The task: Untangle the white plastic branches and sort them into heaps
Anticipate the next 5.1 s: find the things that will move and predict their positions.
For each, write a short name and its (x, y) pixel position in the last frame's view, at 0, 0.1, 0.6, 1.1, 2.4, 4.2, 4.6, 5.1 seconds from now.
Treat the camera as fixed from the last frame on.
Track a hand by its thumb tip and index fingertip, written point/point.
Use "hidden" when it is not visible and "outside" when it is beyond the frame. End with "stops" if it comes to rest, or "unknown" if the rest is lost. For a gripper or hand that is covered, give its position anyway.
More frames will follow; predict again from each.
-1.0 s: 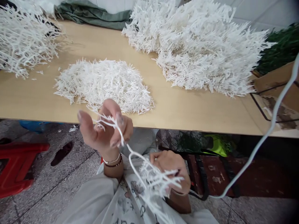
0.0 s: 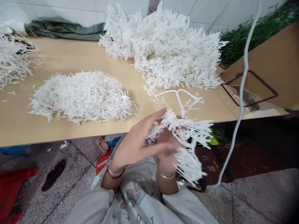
white plastic branch with tufts: (185, 134) (179, 134) (169, 141) (157, 140) (158, 151) (166, 148) (154, 149) (143, 144)
left hand: (168, 148)/(167, 110) (162, 133)/(161, 109) (129, 111)/(133, 110) unknown
right hand: (181, 133)/(165, 127) (180, 129)/(166, 127) (170, 118)/(170, 137) (183, 110)/(171, 138) (201, 122)/(177, 144) (206, 137)/(188, 128) (165, 142)/(156, 139) (151, 133)/(143, 139)

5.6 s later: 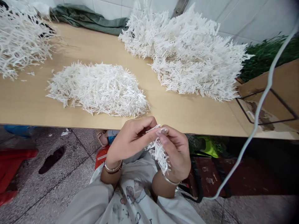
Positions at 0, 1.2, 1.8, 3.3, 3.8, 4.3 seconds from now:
white plastic branch with tufts: (159, 149) (154, 141) (166, 138) (181, 150) (176, 167) (186, 159)
left hand: (162, 130)/(150, 138) (108, 93)/(109, 115) (125, 89)/(116, 104) (174, 146)/(198, 134) (151, 160)/(140, 167) (103, 110)/(99, 113)
right hand: (161, 136)/(157, 144) (163, 128)/(163, 142) (182, 128)/(173, 141) (187, 140)/(178, 143) (162, 154)/(170, 167) (180, 145)/(182, 155)

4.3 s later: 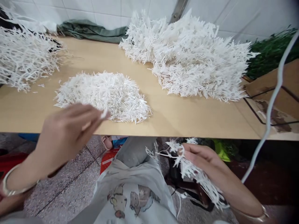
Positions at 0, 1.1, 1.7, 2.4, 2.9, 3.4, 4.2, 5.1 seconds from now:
white plastic branch with tufts: (189, 167) (172, 159) (155, 154) (174, 156) (209, 147) (209, 147) (196, 145) (186, 146)
left hand: (105, 119)/(102, 122) (114, 75)/(113, 62) (158, 150)/(145, 149) (148, 144)/(146, 168) (122, 73)/(121, 81) (137, 95)/(128, 68) (155, 118)/(156, 100) (176, 141)/(168, 149)
right hand: (182, 152)/(185, 162) (165, 137)/(167, 152) (152, 132)/(157, 147) (167, 130)/(165, 141) (239, 127)/(227, 140) (234, 126)/(222, 140) (214, 121)/(203, 139) (197, 126)/(194, 145)

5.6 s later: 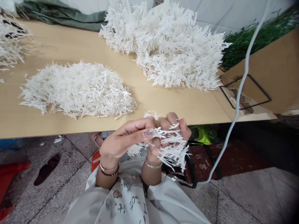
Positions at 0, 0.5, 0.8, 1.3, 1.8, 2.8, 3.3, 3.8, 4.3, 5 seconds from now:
white plastic branch with tufts: (167, 142) (175, 152) (188, 146) (168, 134) (157, 133) (156, 152) (154, 160) (146, 142) (153, 157) (167, 154)
left hand: (153, 134)/(147, 141) (129, 147)/(130, 153) (95, 78)/(92, 77) unknown
right hand: (184, 115)/(174, 130) (206, 117)/(183, 132) (226, 116)/(207, 135) (190, 113)/(181, 132) (165, 112)/(159, 129) (153, 138)/(159, 150) (186, 132)/(175, 148) unknown

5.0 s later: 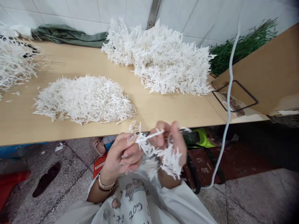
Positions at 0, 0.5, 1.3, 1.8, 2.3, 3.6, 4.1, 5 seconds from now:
white plastic branch with tufts: (161, 149) (168, 99) (161, 98) stops
small white plastic twig: hidden (114, 117) (107, 103) (109, 130) (104, 137) hidden (117, 77) (100, 63)
left hand: (132, 134)/(120, 156) (109, 111)/(108, 134) (99, 102)/(96, 125) (102, 129)/(82, 143) (99, 133)/(81, 156) unknown
right hand: (178, 117)/(168, 142) (153, 92)/(156, 91) (103, 102)/(113, 107) (103, 126)/(132, 139) (98, 139)/(128, 153) unknown

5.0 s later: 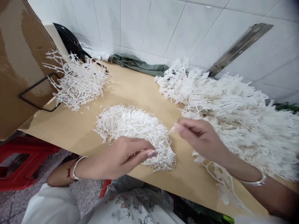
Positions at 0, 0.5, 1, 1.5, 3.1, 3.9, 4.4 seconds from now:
white plastic branch with tufts: (222, 180) (222, 180) (222, 180) (222, 180) (222, 180) (264, 198) outside
small white plastic twig: (174, 129) (161, 152) (147, 106) hidden hidden hidden hidden
left hand: (153, 155)/(153, 160) (165, 153)/(156, 177) (154, 141)/(163, 130) (147, 123)/(147, 125) unknown
right hand: (178, 124)/(188, 137) (160, 154)/(180, 165) (149, 104)/(152, 113) (82, 67)/(78, 70) (225, 182)/(233, 185) outside unknown

